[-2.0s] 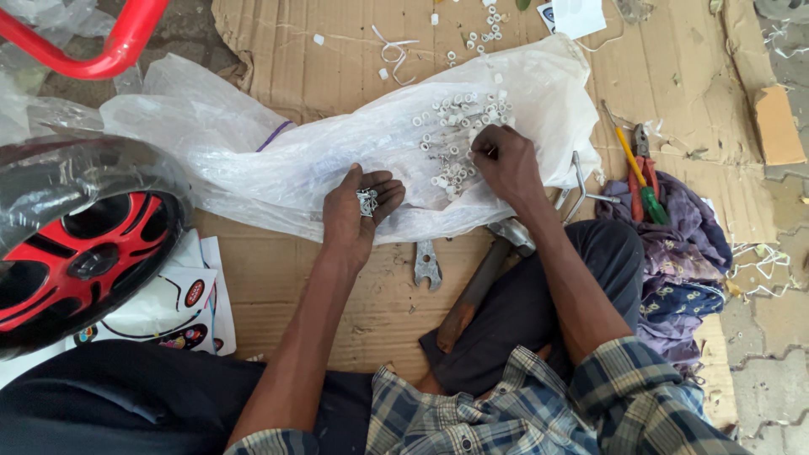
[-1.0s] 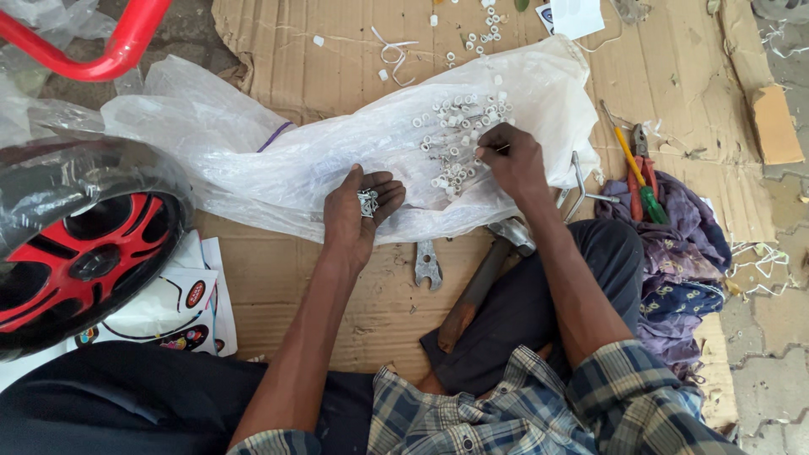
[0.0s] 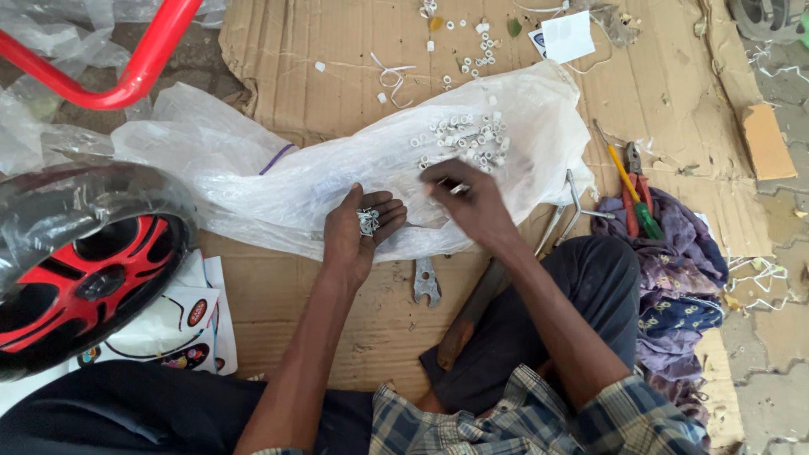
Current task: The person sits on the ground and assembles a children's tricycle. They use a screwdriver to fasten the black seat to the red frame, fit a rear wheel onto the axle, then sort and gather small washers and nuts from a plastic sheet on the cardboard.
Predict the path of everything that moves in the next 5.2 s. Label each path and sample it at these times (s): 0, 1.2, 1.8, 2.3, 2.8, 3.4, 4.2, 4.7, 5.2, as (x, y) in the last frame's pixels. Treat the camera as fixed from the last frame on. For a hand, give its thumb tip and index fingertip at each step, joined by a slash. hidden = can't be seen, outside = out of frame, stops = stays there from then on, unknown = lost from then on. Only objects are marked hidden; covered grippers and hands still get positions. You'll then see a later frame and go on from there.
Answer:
handful of small metal screws: (368, 221) (368, 223) (369, 224) (369, 227) (370, 230) (371, 232) (365, 222) (355, 211) (351, 207)
translucent white plastic sheet: (367, 173) (367, 173) (367, 173) (367, 173) (367, 173) (367, 173) (367, 173) (369, 157) (343, 110)
left hand: (354, 187)/(387, 198) (356, 188)/(386, 200) (357, 191)/(387, 203) (358, 192)/(386, 204) (359, 193)/(387, 208) (360, 195)/(389, 209) (354, 190)/(382, 200) (337, 173)/(375, 183) (315, 171)/(366, 172)
right hand: (440, 184)/(435, 173) (432, 180)/(429, 169) (432, 216)/(432, 179) (421, 111)/(431, 86) (487, 48)/(478, 42) (501, 45)/(501, 47) (515, 138)/(533, 120) (526, 93)/(532, 55) (509, 13)/(515, 21)

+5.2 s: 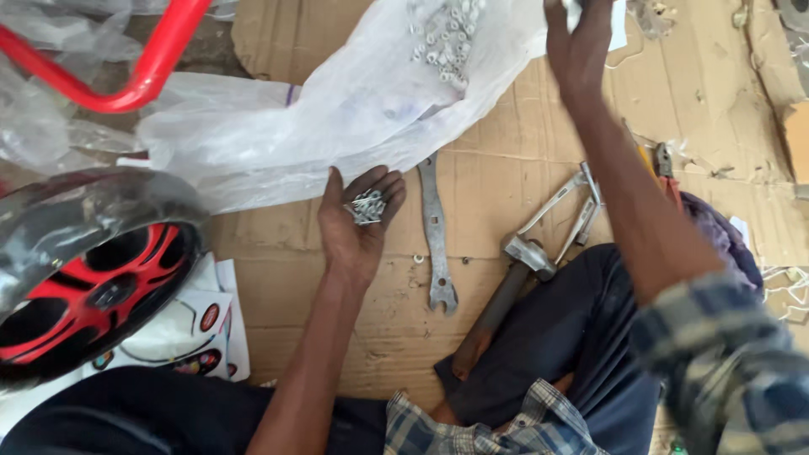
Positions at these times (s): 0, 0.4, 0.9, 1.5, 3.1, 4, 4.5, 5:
handful of small metal screws: (367, 207) (419, 211) (450, 241) hidden hidden (486, 233) (399, 239) (390, 247)
translucent white plastic sheet: (360, 107) (375, 75) stops
small white woven sack: hidden outside outside outside outside (350, 222) (331, 297) (349, 305)
left hand: (330, 171)/(383, 172) (400, 188)/(433, 180) (429, 209)/(423, 158) outside (34, 201)/(32, 136) (338, 240)/(316, 189) (358, 320)/(303, 239) (354, 370)/(305, 278)
right hand: (538, 4)/(543, 12) (445, 189)/(410, 187) (459, 205)/(436, 204) (426, 245)/(425, 237) (428, 319)/(415, 310) (486, 225)/(471, 223) (394, 211)/(366, 216) (453, 170)/(377, 211)

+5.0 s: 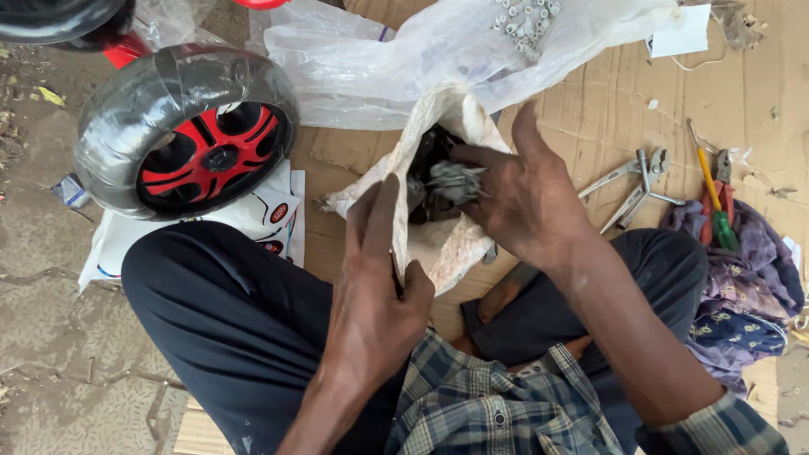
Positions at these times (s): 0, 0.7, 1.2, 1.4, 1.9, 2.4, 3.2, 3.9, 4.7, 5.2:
translucent white plastic sheet: (455, 53) (455, 53) (455, 53) (455, 53) (455, 53) (466, 45) (491, 16) (485, 30) stops
small white woven sack: (430, 196) (459, 179) (443, 192) (432, 211) (374, 203) stops
hammer: (512, 283) (512, 283) (512, 283) (512, 283) (512, 283) (512, 283) (512, 283) (548, 262) (571, 226) (679, 153)
left hand: (413, 267)/(390, 177) (446, 228)/(478, 208) (462, 228)/(439, 136) (435, 191)/(432, 155) (367, 158)/(349, 151) (377, 156)/(356, 148) (387, 167)/(355, 152) stops
right hand: (532, 113)/(447, 152) (466, 226)/(513, 147) (436, 183)/(450, 152) (434, 176)/(448, 133) (478, 126)/(515, 94) (478, 101)/(503, 79) (517, 85)/(574, 44) (505, 248)/(541, 204) (583, 192)/(597, 172) (579, 158)/(586, 145)

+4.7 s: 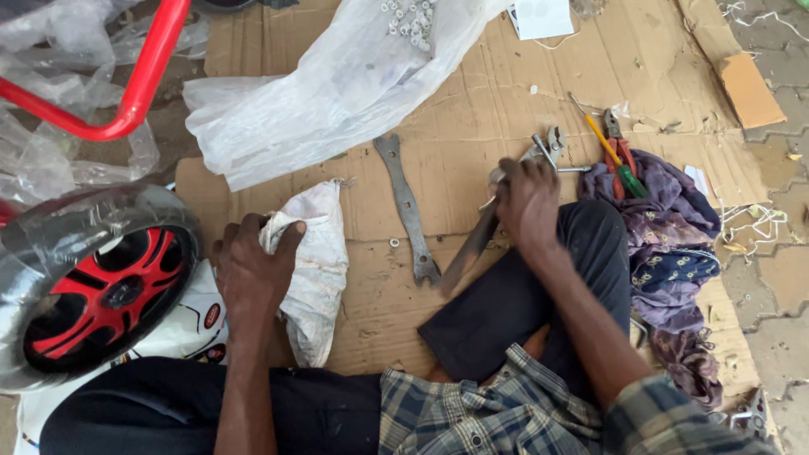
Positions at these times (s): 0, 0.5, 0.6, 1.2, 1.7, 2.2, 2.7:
hammer: (474, 240) (545, 142) (540, 135) stops
flat steel wrench: (407, 209) (407, 209) (407, 209) (449, 201) (548, 148) stops
purple patterned cloth: (665, 240) (665, 240) (665, 240) (665, 240) (676, 243) (658, 237) (624, 219)
right hand: (499, 186)/(503, 165) (486, 156)/(487, 143) (445, 203)/(441, 180) (449, 215)/(451, 196) (595, 173)/(615, 162) (642, 220)/(646, 232) (660, 184)/(694, 156)

